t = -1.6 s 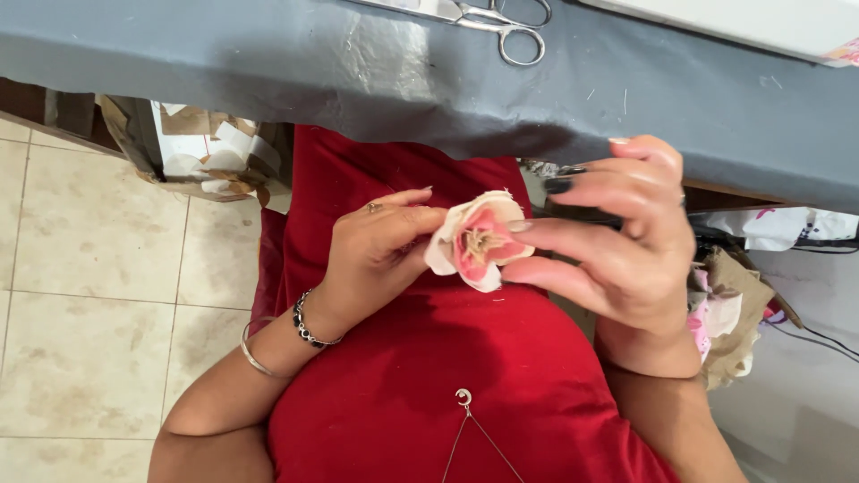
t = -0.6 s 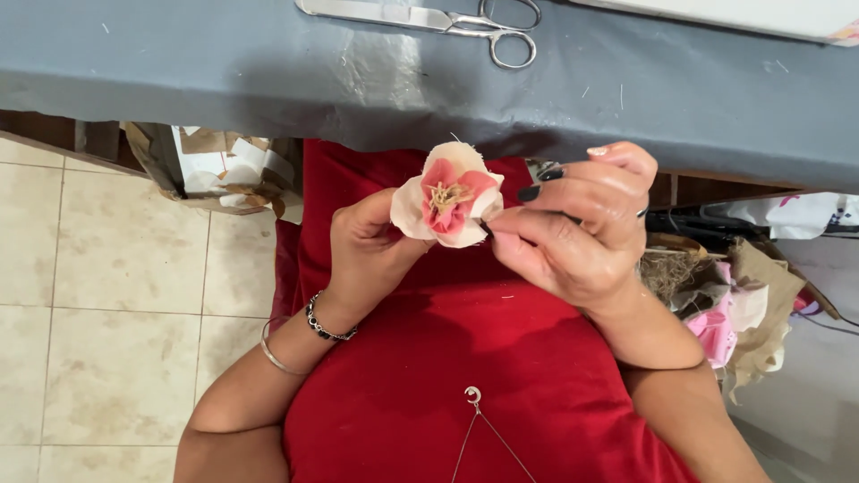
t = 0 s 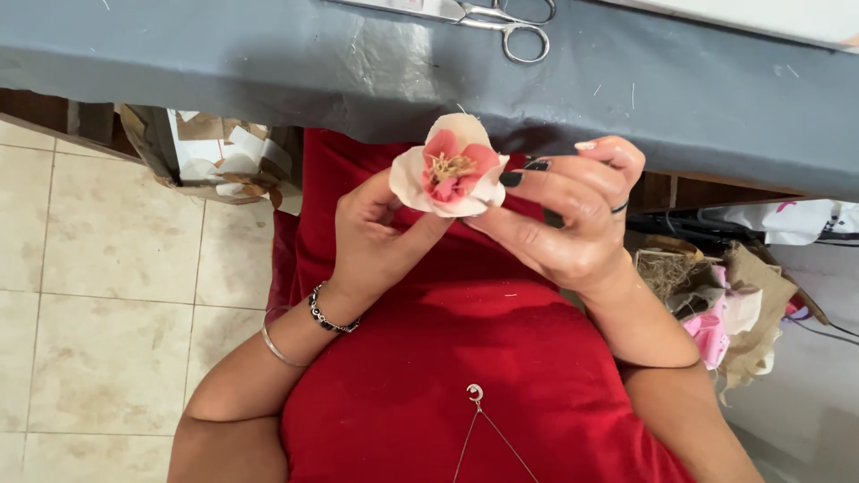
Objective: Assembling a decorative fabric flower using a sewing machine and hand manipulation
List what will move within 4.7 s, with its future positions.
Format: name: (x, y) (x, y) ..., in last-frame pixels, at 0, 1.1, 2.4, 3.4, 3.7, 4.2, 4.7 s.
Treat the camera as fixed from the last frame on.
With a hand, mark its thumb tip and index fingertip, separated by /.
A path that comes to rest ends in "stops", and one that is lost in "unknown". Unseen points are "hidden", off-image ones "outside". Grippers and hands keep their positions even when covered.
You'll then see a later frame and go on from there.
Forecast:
cream and pink fabric flower on a stick: (448, 169) (451, 167) (462, 228) (460, 234) (462, 239) (463, 228) (454, 210)
left hand: (453, 209)/(442, 180) (444, 221)/(447, 203) (447, 235)/(423, 203) (452, 248)/(439, 208) (448, 242)/(439, 211) (446, 235)/(433, 198) (439, 232)/(428, 192)
right hand: (473, 203)/(480, 208) (493, 175)/(504, 190) (437, 256)/(478, 203) (468, 245)/(477, 178) (490, 228)/(495, 162) (505, 205)/(497, 166) (479, 262)/(497, 246)

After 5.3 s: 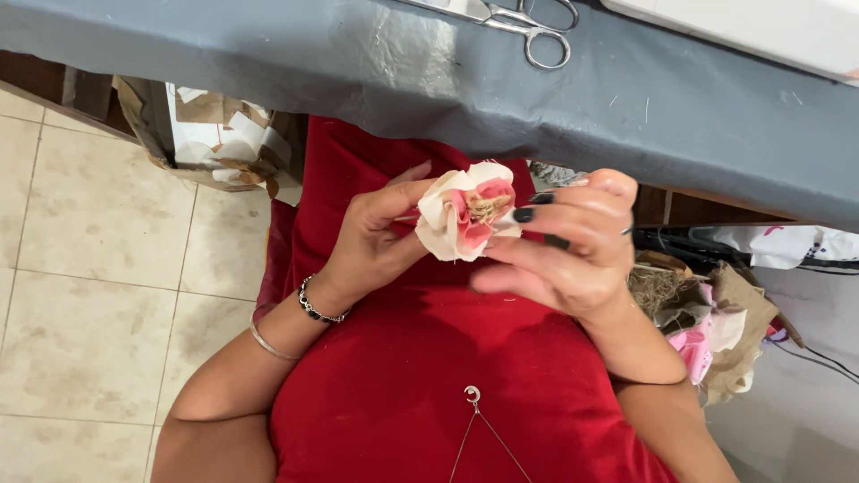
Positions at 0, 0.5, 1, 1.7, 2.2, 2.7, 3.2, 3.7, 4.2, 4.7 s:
cream and pink fabric flower on a stick: (467, 211) (464, 207) (469, 214) (467, 223) (464, 223) (462, 239) (464, 246) (461, 244) (472, 250) (472, 255)
left hand: (457, 233)/(456, 186) (453, 231)/(455, 186) (452, 230)/(460, 189) (447, 225)/(460, 193) (443, 224)/(457, 193) (440, 230)/(457, 200) (445, 240)/(457, 210) (446, 238)/(455, 206) (446, 235)/(472, 213) (445, 242)/(469, 224)
right hand: (475, 259)/(488, 248) (468, 257)/(474, 258) (462, 255)/(468, 249) (492, 239)/(477, 259) (484, 234)/(487, 252) (540, 231)/(530, 218) (514, 240)/(518, 238) (493, 251)/(508, 257) (494, 230)/(499, 220) (505, 228)/(502, 230)

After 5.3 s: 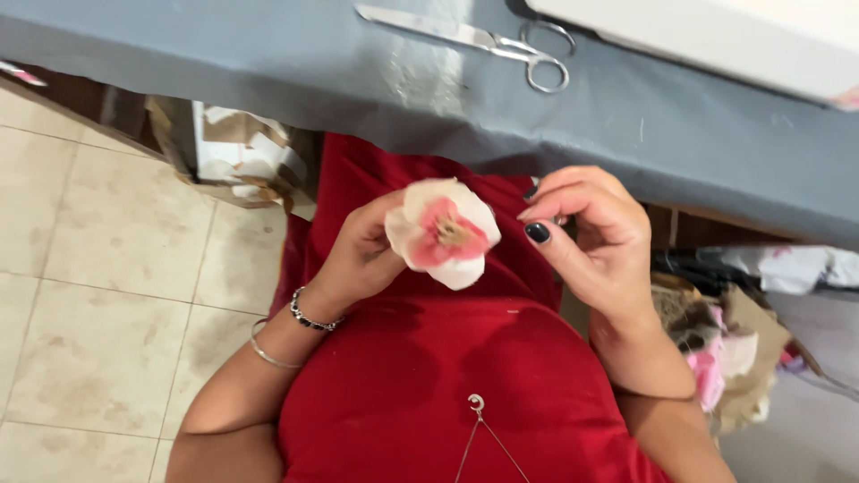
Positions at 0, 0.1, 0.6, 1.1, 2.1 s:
cream and pink fabric flower on a stick: (443, 232) (423, 210) (402, 151) outside outside
left hand: (434, 243)/(443, 198) (421, 236)/(419, 191) (420, 198)/(395, 136) (390, 218)/(403, 161) (372, 207)/(372, 200)
right hand: (526, 224)/(527, 214) (510, 227)/(512, 214) (462, 252)/(454, 233) outside (507, 120)/(504, 88)

